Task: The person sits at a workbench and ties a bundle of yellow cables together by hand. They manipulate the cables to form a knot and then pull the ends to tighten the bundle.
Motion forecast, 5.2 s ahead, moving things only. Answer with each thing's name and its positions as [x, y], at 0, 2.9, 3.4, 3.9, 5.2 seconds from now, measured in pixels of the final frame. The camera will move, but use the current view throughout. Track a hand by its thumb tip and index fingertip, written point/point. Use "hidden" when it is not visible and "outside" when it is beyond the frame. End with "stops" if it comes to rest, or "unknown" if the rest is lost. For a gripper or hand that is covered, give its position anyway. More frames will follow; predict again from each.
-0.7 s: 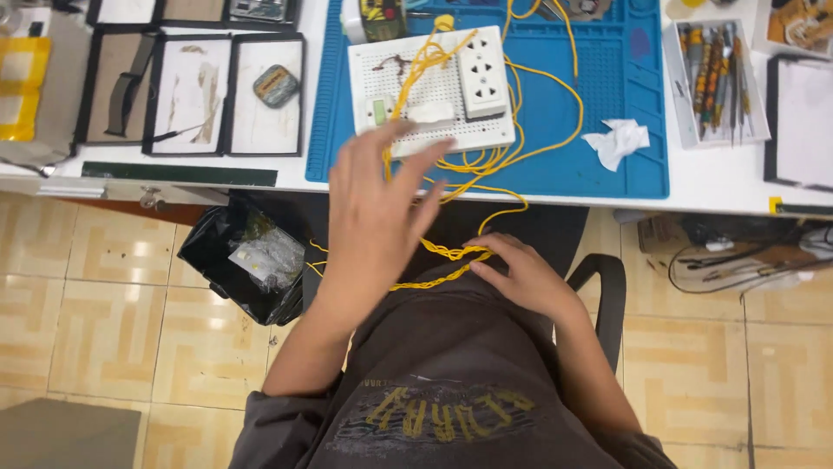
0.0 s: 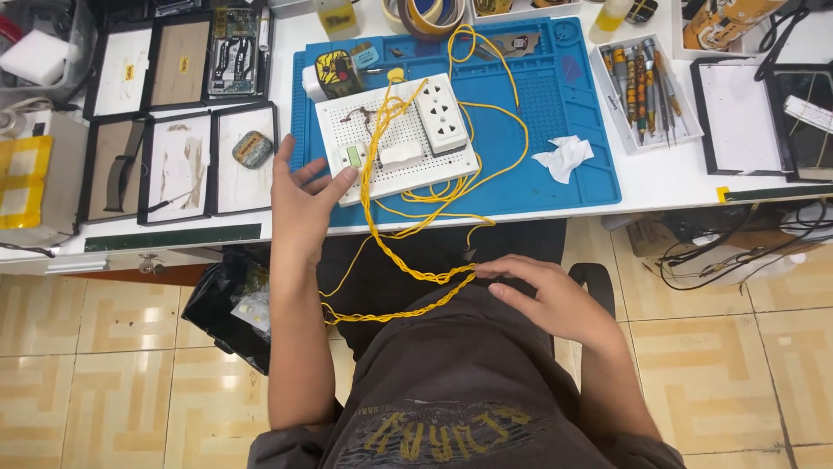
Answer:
white perforated socket board: [397, 137] hidden [689, 155] [473, 129] [477, 131]
bundle of yellow cables: [436, 202] [326, 366] [375, 334] hidden [467, 273]
left hand: [359, 169]/[293, 141] [30, 362]/[30, 370] unknown

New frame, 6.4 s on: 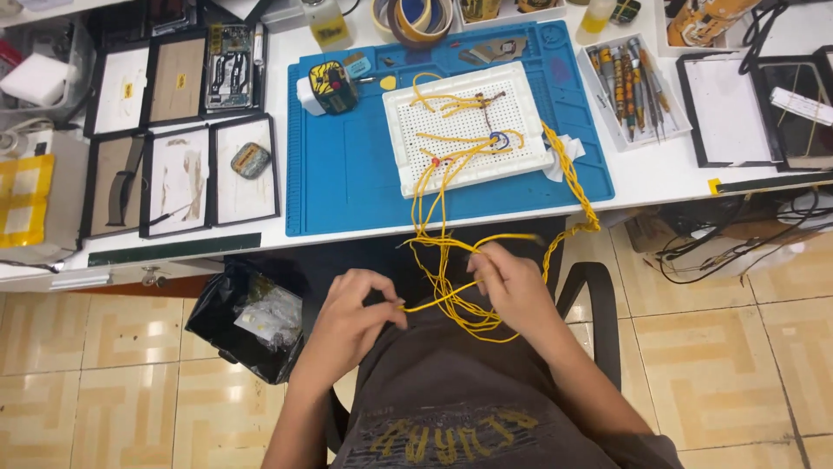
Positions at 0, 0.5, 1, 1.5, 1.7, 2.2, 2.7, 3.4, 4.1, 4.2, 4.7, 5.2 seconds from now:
bundle of yellow cables: [456, 280] [458, 282] [457, 293] [443, 289] [441, 289] [438, 295] [437, 285] [432, 269] [428, 274] [432, 274] stops
left hand: [393, 310]/[400, 327] [403, 340]/[393, 288] [404, 305]/[410, 299] [346, 269]/[357, 259] [358, 278]/[366, 269] [426, 313]/[435, 303] [409, 301]/[417, 294] [398, 275]/[396, 265] [408, 287]/[393, 253] [408, 283]/[377, 239] [414, 284]/[386, 238] [416, 285]/[397, 239]
right hand: [479, 259]/[473, 274] [498, 250]/[489, 280] [487, 273]/[500, 290] [457, 295]/[469, 301] [459, 302]/[474, 307] [432, 319]/[426, 309] [420, 302]/[417, 298] [433, 292]/[427, 285] [424, 293]/[430, 297] [426, 293]/[429, 295] stops

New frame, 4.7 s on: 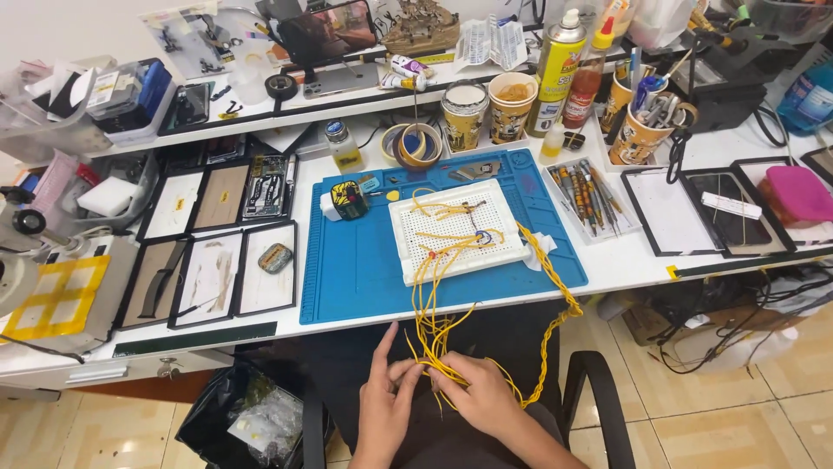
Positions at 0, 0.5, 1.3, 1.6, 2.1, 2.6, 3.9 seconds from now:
bundle of yellow cables: [436, 358] [438, 357] [445, 365] [434, 346] [428, 376] [447, 375] [447, 341]
left hand: [419, 366]/[393, 323] [421, 367]/[403, 324] [420, 368]/[425, 357] [421, 364]/[434, 365] [385, 372]/[405, 370] [133, 397]/[171, 385] [281, 311]/[278, 300]
right hand: [433, 374]/[437, 376] [436, 374]/[436, 376] [452, 361]/[461, 354] unknown

